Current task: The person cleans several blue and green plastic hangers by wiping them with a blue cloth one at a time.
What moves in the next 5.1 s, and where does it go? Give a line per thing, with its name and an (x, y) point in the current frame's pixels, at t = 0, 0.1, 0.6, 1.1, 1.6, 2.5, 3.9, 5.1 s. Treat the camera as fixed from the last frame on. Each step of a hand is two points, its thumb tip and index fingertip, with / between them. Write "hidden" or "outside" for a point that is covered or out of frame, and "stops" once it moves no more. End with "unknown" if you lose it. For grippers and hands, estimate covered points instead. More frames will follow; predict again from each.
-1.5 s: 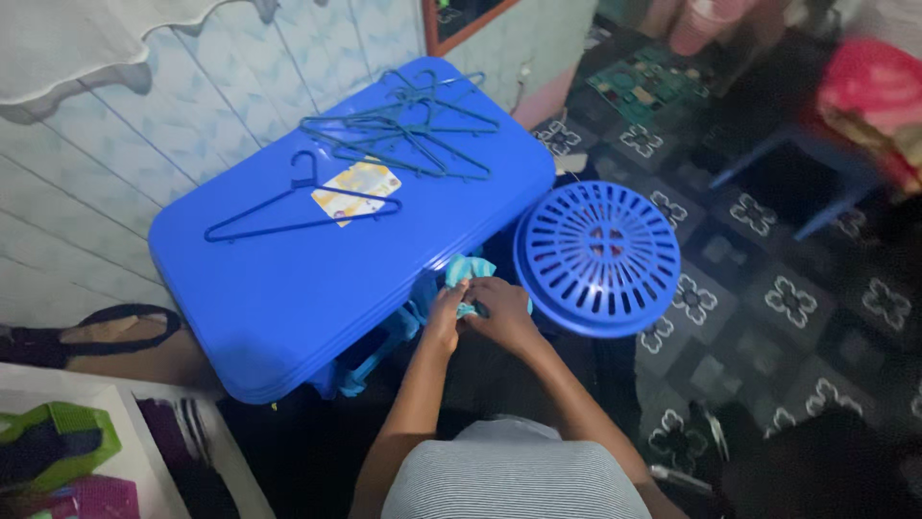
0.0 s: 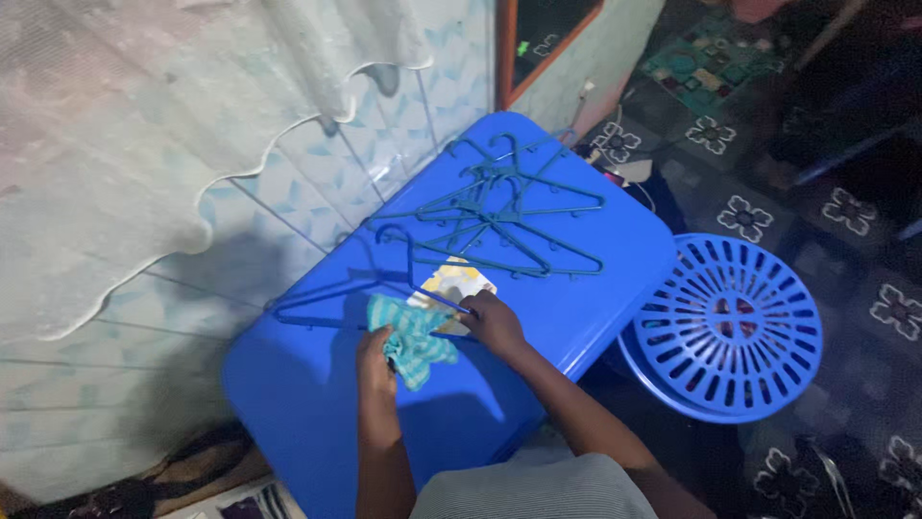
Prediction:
light blue striped cloth: (411, 337) (424, 326) (761, 316) outside outside outside outside outside
blue plastic hanger: (382, 296) (414, 281) (786, 410) outside outside outside outside outside
left hand: (387, 330)/(390, 322) (399, 319)/(402, 309) (730, 351)/(765, 332) outside outside outside outside outside
right hand: (457, 322)/(463, 312) (486, 315)/(490, 305) (763, 407)/(772, 404) outside outside outside outside outside

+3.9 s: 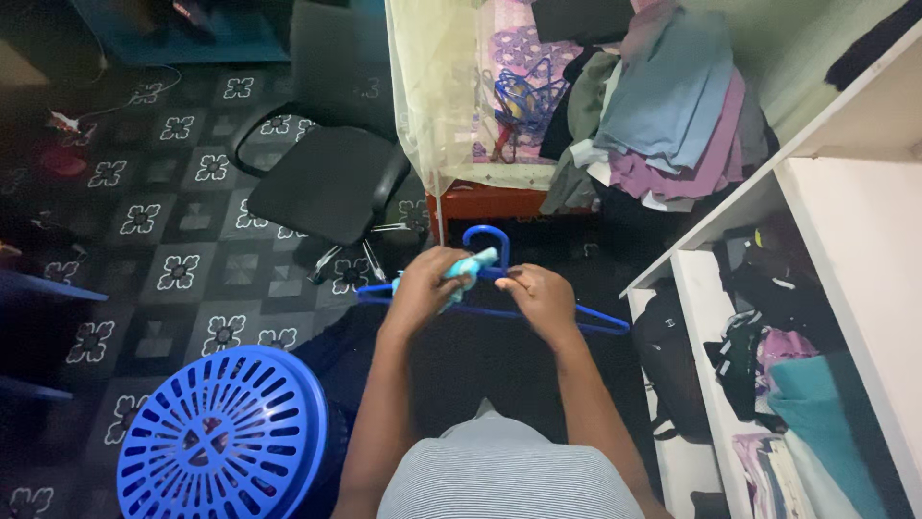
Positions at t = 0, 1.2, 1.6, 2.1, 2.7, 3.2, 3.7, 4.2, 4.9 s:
light blue striped cloth: (464, 271) (431, 273) (412, 263) (435, 264) (391, 240) (378, 232) (409, 244) (414, 245) (430, 252)
blue plastic hanger: (490, 290) (488, 291) (505, 282) (502, 281) (505, 271) (512, 259) (511, 257) (502, 263) (462, 249)
left hand: (465, 284)/(468, 259) (467, 281)/(465, 260) (419, 276)/(419, 259) (447, 273)/(447, 254) (390, 235)/(375, 223) (355, 226)/(356, 212) (401, 230)/(394, 215) (375, 236)/(392, 218) (428, 244)/(423, 229)
right hand: (498, 283)/(507, 283) (501, 277)/(508, 286) (535, 268)/(538, 275) (521, 273)/(531, 286) (537, 263)/(542, 271) (553, 254)/(552, 270) (556, 256)/(551, 269) (540, 266)/(541, 278) (551, 257)/(582, 250)

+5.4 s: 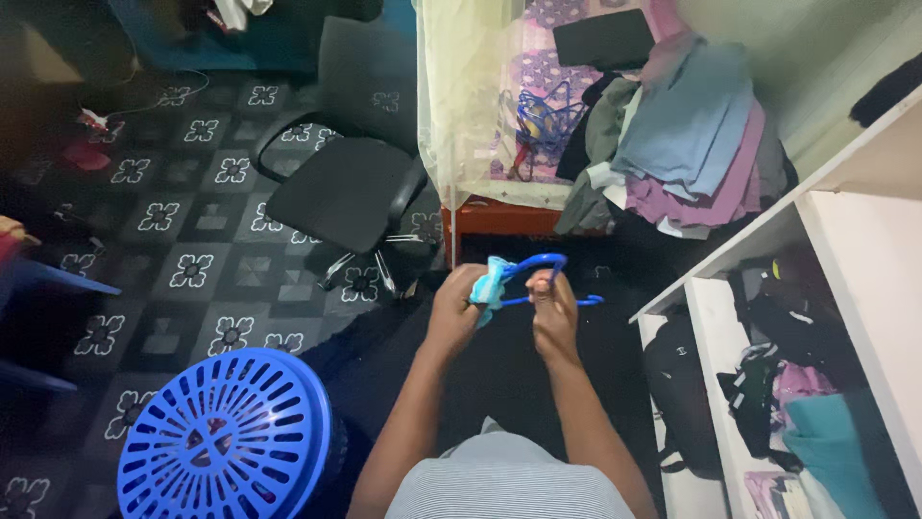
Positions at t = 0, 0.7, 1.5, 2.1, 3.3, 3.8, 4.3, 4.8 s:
light blue striped cloth: (488, 287) (498, 277) (463, 271) (458, 280) (446, 263) (425, 271) (449, 278) (453, 282)
blue plastic hanger: (516, 285) (527, 285) (560, 264) (542, 301) stops
left hand: (482, 293)/(489, 271) (484, 291)/(495, 267) (449, 280)/(462, 265) (451, 284)/(458, 279) (431, 285)/(442, 256) (426, 264)/(422, 258) (447, 281)/(451, 272) (441, 288)/(460, 263)
right hand: (539, 282)/(527, 286) (553, 285)/(541, 288) (582, 260)/(597, 245) (510, 294)/(511, 291) (521, 285)/(525, 284) stops

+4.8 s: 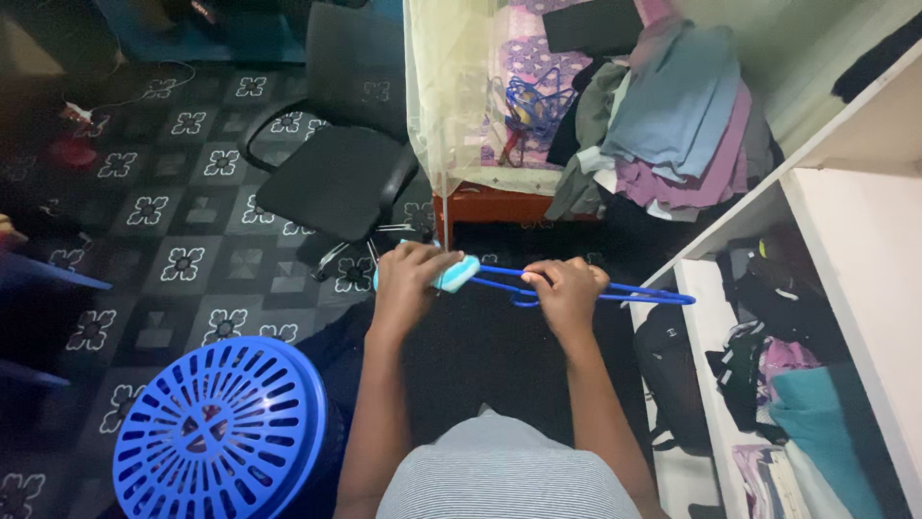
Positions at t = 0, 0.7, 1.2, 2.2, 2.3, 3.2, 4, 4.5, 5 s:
light blue striped cloth: (451, 272) (420, 256) (437, 258) (466, 268) (474, 274) (461, 272) (430, 272) (449, 266) (463, 278)
blue plastic hanger: (542, 285) (534, 284) (533, 282) (505, 261) (507, 260) (505, 252) (526, 243) (513, 260) (503, 284)
left hand: (439, 278)/(458, 253) (425, 250)/(421, 242) (430, 257)/(436, 246) (473, 260)/(472, 254) (480, 269)/(475, 265) (453, 284)/(457, 267) (436, 272)/(436, 260) (436, 272)/(442, 260) (465, 278)/(464, 266)
right hand: (521, 275)/(529, 274) (518, 275)/(525, 271) (521, 273)/(526, 268) (525, 258)/(527, 256) (533, 256)/(531, 253) (548, 258)/(544, 254) (569, 251)/(559, 247) (524, 264)/(532, 255) (490, 284)/(494, 277)

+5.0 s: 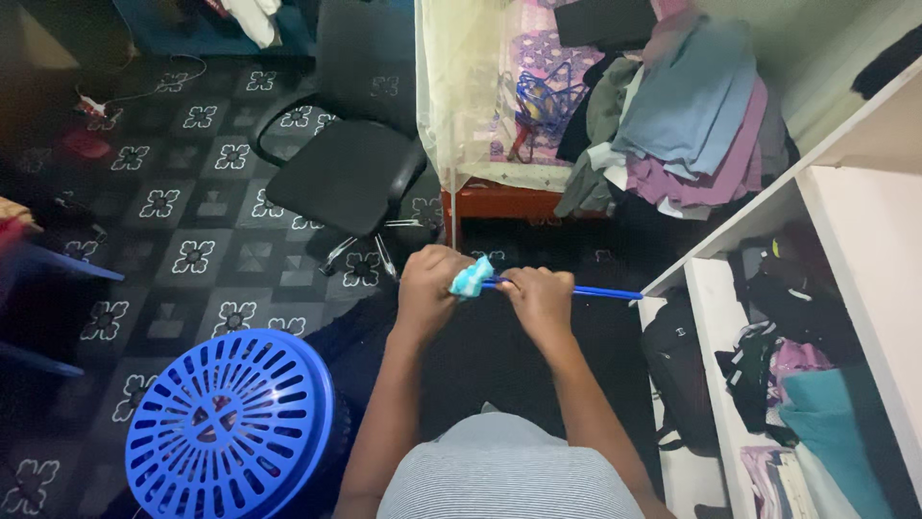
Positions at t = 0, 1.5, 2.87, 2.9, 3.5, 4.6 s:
light blue striped cloth: (471, 278) (484, 278) (463, 267) (457, 268) (457, 272) (429, 279)
blue plastic hanger: (511, 285) (491, 289) (501, 277) (503, 277) (495, 281) (486, 283)
left hand: (473, 278)/(472, 267) (474, 280)/(478, 263) (456, 275)/(462, 259) (453, 275)/(458, 258) (449, 281)/(457, 262) (419, 286)/(426, 271)
right hand: (498, 285)/(502, 278) (504, 285)/(498, 285) (516, 272)/(515, 275) (519, 270)/(518, 274) (515, 276)/(513, 278) (500, 278)/(504, 286)

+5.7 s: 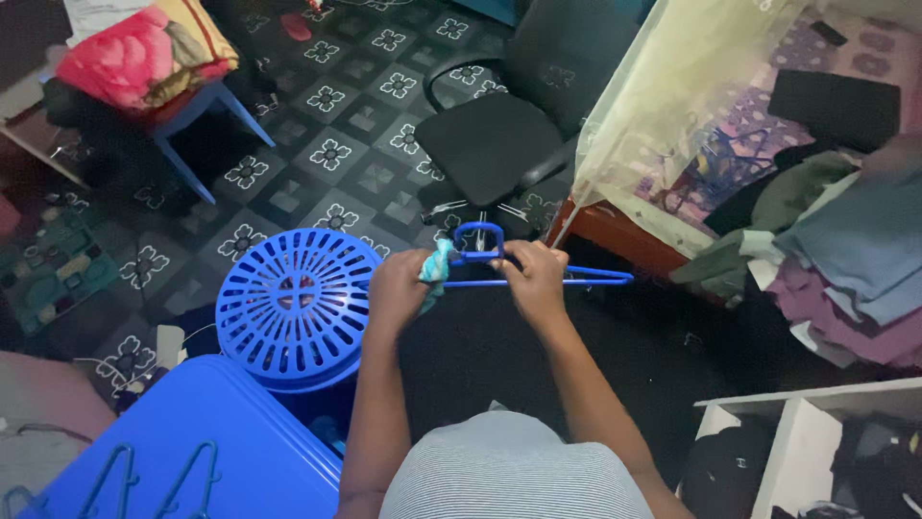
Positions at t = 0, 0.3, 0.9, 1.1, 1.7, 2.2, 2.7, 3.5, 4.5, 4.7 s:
light blue striped cloth: (436, 268) (456, 266) (469, 263) (480, 260) (461, 256) (507, 257) (516, 249) (585, 266) (570, 259) (557, 256)
blue plastic hanger: (484, 270) (477, 280) (497, 272) (499, 274) (532, 263) (526, 271) (576, 274) (584, 290) (588, 277) (608, 279)
left hand: (431, 275)/(436, 257) (451, 281)/(455, 263) (455, 273)/(464, 255) (485, 273)/(482, 254) (452, 264)/(462, 247) (500, 261)/(509, 244) (501, 253)/(515, 239) (582, 273)/(587, 260) (557, 264)/(567, 253) (545, 261)/(565, 246)
right hand: (491, 263)/(495, 255) (481, 271)/(485, 263) (506, 261)/(511, 257) (506, 266)/(508, 261) (545, 251)/(547, 251) (530, 263)/(539, 260) (589, 264)/(603, 261) (604, 284)/(614, 265) (605, 277)/(614, 263) (621, 274)/(631, 277)

